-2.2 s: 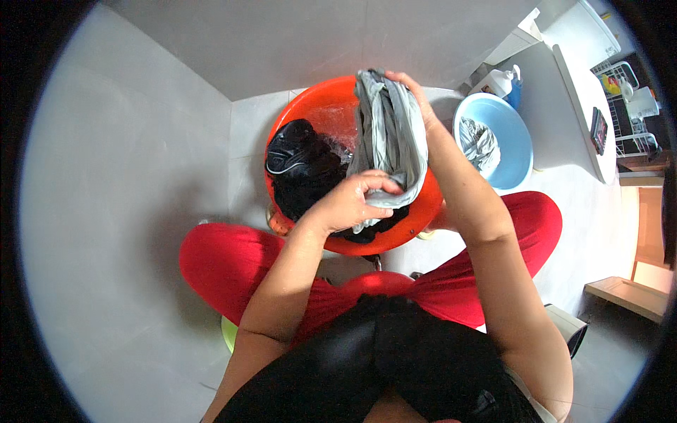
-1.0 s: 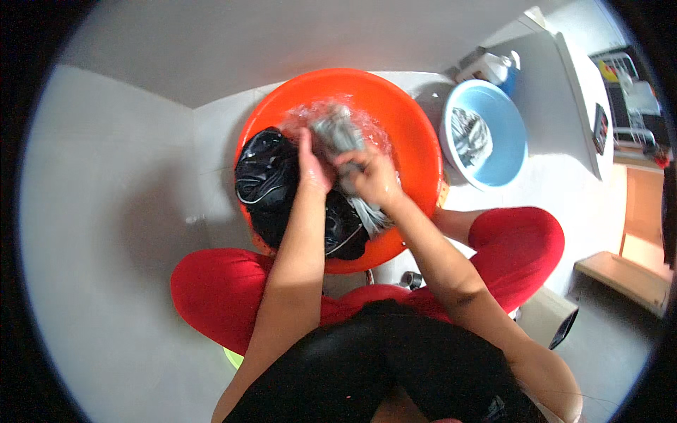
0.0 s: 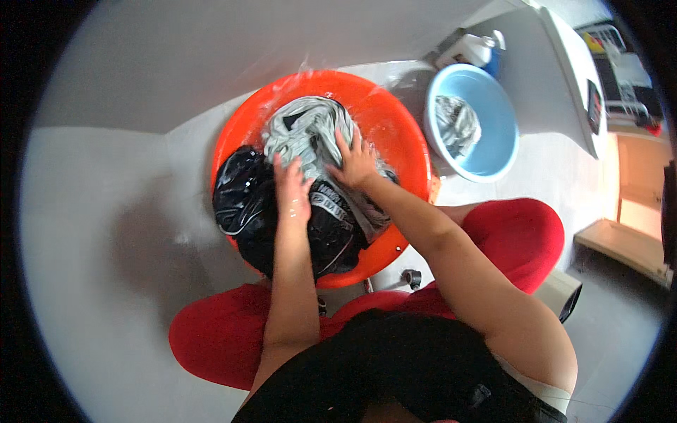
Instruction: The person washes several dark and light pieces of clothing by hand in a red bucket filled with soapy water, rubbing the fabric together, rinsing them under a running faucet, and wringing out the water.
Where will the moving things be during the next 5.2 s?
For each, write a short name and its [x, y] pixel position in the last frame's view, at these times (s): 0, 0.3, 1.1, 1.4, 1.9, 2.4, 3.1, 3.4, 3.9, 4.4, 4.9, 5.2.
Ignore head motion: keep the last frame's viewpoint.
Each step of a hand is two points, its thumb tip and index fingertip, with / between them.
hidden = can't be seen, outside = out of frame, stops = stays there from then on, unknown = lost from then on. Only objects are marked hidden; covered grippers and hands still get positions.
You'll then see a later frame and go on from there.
light grey garment: [312, 137] [324, 146] [345, 121] [343, 161] [391, 190] [400, 176] [487, 112] [392, 105] [389, 193] [306, 194] [305, 208] [295, 167]
left hand: [296, 159]/[285, 154] [318, 172]/[310, 164] [373, 172]/[348, 143] [329, 177]/[326, 172] [419, 140]/[412, 112] [395, 139]/[381, 92] unknown
right hand: [331, 162]/[342, 129] [359, 143]/[361, 133] [385, 72]/[366, 77] [379, 133]/[384, 107] [411, 167]/[439, 74] [469, 153]/[508, 69] [396, 204]/[404, 62] [446, 39]/[452, 15] [406, 95]/[429, 39] [373, 156]/[339, 159] [346, 276]/[326, 246] [345, 144]/[333, 150]

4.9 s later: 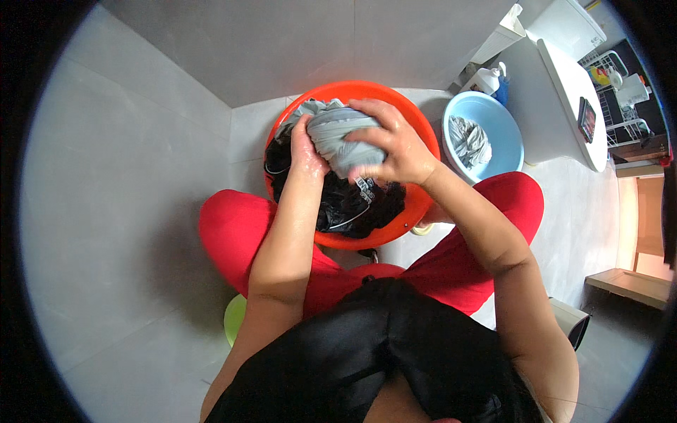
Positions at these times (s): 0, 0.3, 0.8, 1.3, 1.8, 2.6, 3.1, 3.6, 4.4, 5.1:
light grey garment: [341, 135] [338, 122] [341, 137] [344, 140] [344, 138] [351, 150] [355, 174] [381, 205] [319, 206] [335, 207]
left hand: [306, 113]/[334, 108] [320, 112]/[338, 103] [331, 134]/[341, 118] [319, 118]/[338, 109] [336, 127]/[343, 118] [325, 131]/[347, 126] [314, 164]/[342, 146] [389, 180]/[396, 187] [338, 155]/[348, 160] [374, 182]/[371, 183]
right hand: [358, 178]/[350, 138] [372, 110]/[365, 119] [342, 153]/[330, 169] [372, 129]/[397, 108] [383, 143]/[365, 156] [371, 148]/[349, 163] [382, 137]/[343, 135] [358, 156]/[366, 135] [372, 117]/[364, 125] [351, 133]/[353, 124]

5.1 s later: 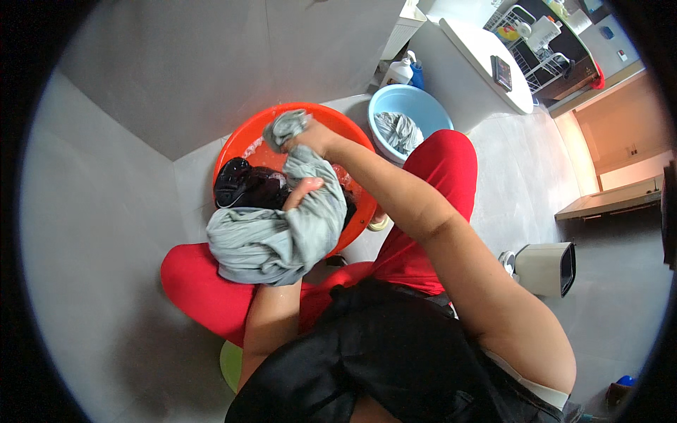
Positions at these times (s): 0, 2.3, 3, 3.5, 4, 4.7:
light grey garment: [288, 217] [260, 211] [413, 79] [402, 124] stops
black shorts with lettered waistband: [256, 188] [256, 188] [256, 188] [286, 194] [291, 167] [285, 153]
left hand: [316, 181]/[314, 184] [299, 193]/[296, 178] [293, 162]/[285, 164] [280, 222]/[259, 201] [233, 103]/[232, 95] [291, 169]/[275, 154]
right hand: [284, 147]/[284, 139] [310, 226]/[288, 166] [415, 103]/[441, 94] [314, 229]/[294, 185] [351, 123]/[353, 127] [304, 181]/[296, 163]

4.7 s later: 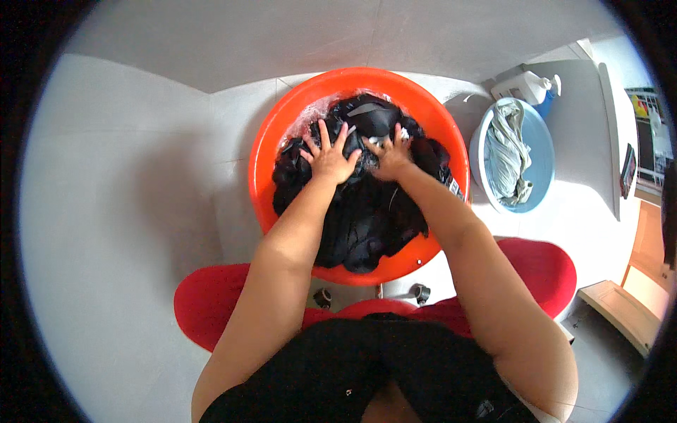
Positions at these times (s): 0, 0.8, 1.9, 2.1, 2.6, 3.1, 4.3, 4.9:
black shorts with lettered waistband: [365, 169] [357, 176] [366, 169] [361, 169] [370, 181] [363, 175] [373, 186] [368, 176]
left hand: [359, 152]/[345, 124] [329, 123]/[341, 126] [355, 154]/[344, 150] [354, 135]/[351, 127] [343, 154]/[359, 149] [359, 159]/[347, 157] [332, 157]/[328, 147] [360, 135]/[338, 125]
right hand: [371, 170]/[367, 141] [362, 146]/[360, 127] [365, 145]/[372, 131] [373, 123]/[377, 119] [331, 197]/[344, 168] [380, 176]/[388, 163] [392, 122]/[407, 114] [375, 133]/[373, 122]

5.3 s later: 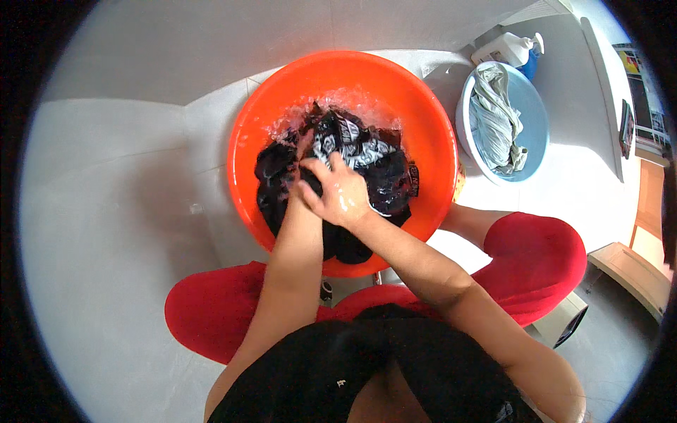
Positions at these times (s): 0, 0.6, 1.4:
black shorts with lettered waistband: [349, 164] [343, 168] [346, 181]
left hand: [303, 121]/[328, 119] [270, 166]/[261, 142] [328, 226]/[282, 211]
right hand: [305, 180]/[309, 162] [426, 109]/[437, 98] [375, 185]/[379, 156]

